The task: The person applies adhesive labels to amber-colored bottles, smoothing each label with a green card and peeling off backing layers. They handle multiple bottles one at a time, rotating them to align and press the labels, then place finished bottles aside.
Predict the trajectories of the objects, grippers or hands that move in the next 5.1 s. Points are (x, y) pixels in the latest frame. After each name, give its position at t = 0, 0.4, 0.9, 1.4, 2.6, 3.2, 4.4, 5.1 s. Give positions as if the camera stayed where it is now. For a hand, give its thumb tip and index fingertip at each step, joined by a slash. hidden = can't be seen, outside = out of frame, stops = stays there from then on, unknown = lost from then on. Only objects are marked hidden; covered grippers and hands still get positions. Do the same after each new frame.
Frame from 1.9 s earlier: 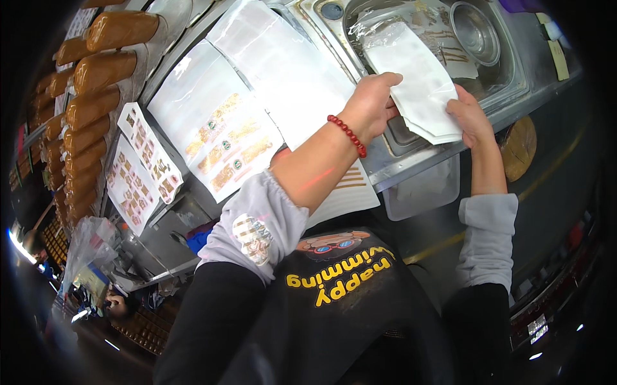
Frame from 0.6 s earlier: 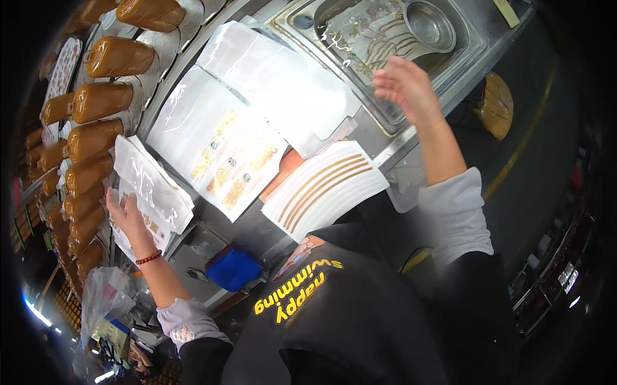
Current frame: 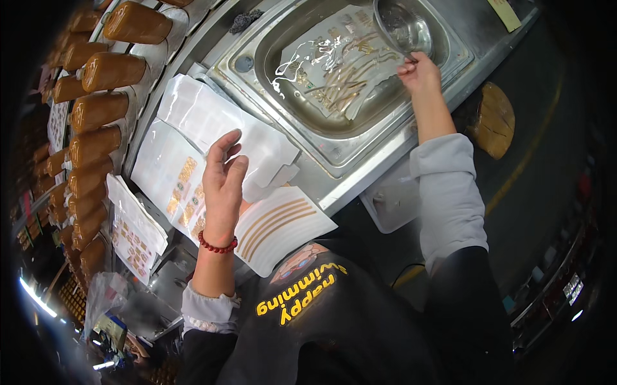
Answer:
small steel bowl: (403, 26) (469, 20) (465, 16) stops
decal sheet with rows of printed logos: (172, 178) (172, 178) (172, 178) (172, 178) (190, 179) (188, 180) (201, 224) (131, 279)
stack of gold-striped decal sheets: (342, 65) (342, 65) (346, 75) (345, 66) (328, 69) stops
left hand: (243, 160)/(238, 134) (303, 95)/(306, 90) (302, 90)/(301, 93) (329, 102)/(320, 110) (193, 225)/(186, 228) (177, 204)/(179, 203) (163, 234)/(160, 218) (116, 295)/(109, 284)
right hand: (411, 53)/(410, 53) (472, 32)/(469, 36) (481, 50)/(476, 51) (400, 48)/(401, 41) (355, 51)/(343, 35) (206, 165)/(193, 159) (251, 198)/(253, 183) (136, 274)/(120, 259)

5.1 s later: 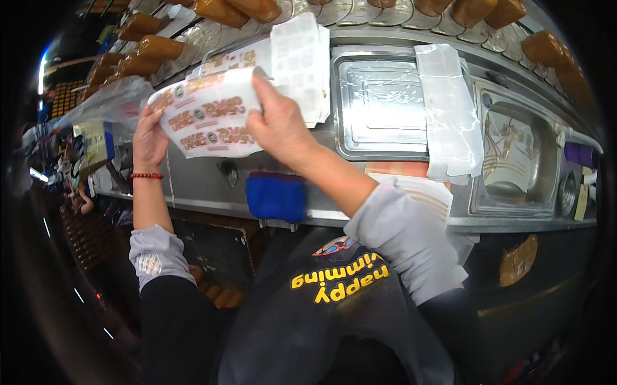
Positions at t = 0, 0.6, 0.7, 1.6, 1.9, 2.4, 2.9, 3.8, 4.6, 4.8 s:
decal sheet with rows of printed logos: (210, 114) (240, 89) stops
stack of long white backing papers: (449, 111) (449, 111) (443, 113) (439, 119) (449, 121) (447, 116) (449, 102) stops
stack of gold-striped decal sheets: (508, 152) (508, 152) (508, 152) (508, 152) (508, 152) (508, 152) (506, 157) (490, 154) stops
left hand: (159, 112)/(164, 94) (182, 116)/(178, 108) (219, 99)/(216, 84) (430, 126)/(422, 122) (442, 129)/(429, 112) (438, 130)/(424, 110) (494, 150)/(487, 150) (473, 144)/(461, 140) (465, 140)/(461, 139) (472, 143)/(469, 141)
right hand: (255, 115)/(251, 80) (396, 116)/(402, 92) (471, 133)/(484, 122) (460, 157)/(463, 151) (475, 162)/(476, 150) (467, 165)/(472, 154) (524, 169)/(526, 168) (515, 162)/(520, 165) (515, 166)/(517, 162) (517, 167)/(519, 160)

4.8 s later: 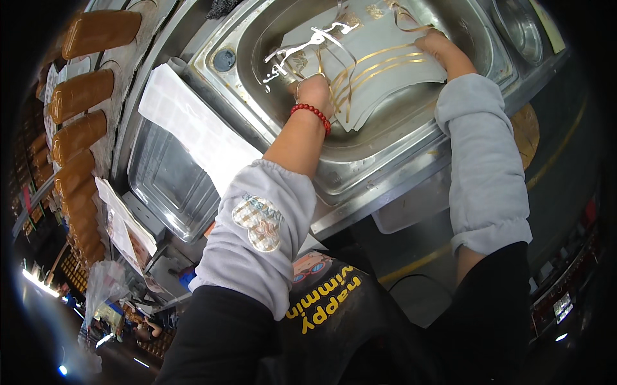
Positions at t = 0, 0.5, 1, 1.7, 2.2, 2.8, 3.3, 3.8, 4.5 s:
stack of gold-striped decal sheets: (366, 64) (364, 63) (366, 60) (365, 61) (366, 60) (370, 58) (369, 61) (289, 81) (163, 180)
left hand: (321, 78)/(321, 77) (325, 75)/(323, 71) (323, 77)/(312, 73) (322, 78)/(308, 73) (323, 76)/(311, 68) (325, 77)/(313, 62) (314, 82)/(306, 62) (216, 138)/(205, 120) (176, 226)/(169, 212)
right hand: (416, 44)/(416, 31) (416, 45)/(411, 29) (414, 45)/(410, 27) (420, 49)/(414, 35) (428, 51)/(421, 35) (434, 53)/(427, 35) (441, 60)/(433, 38) (407, 44)/(390, 10) (153, 112)/(146, 113)

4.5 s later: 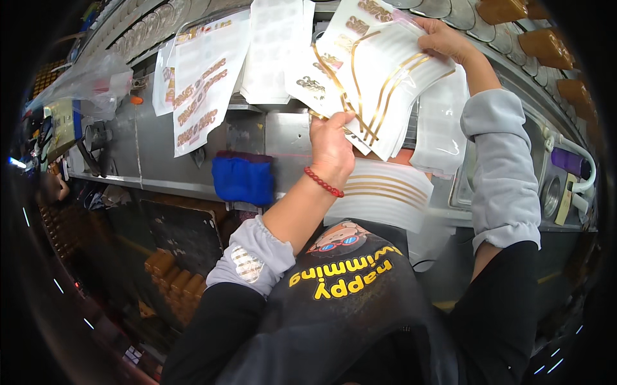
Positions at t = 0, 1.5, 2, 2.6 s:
stack of gold-striped decal sheets: (374, 75) (395, 93) (380, 87) (358, 94)
left hand: (349, 112)/(338, 94) (368, 127)/(368, 115) (339, 39)/(335, 37) (353, 29)/(357, 25)
right hand: (420, 44)/(401, 31) (447, 65)/(438, 54) (410, 132)/(422, 119) (371, 170)/(367, 163)

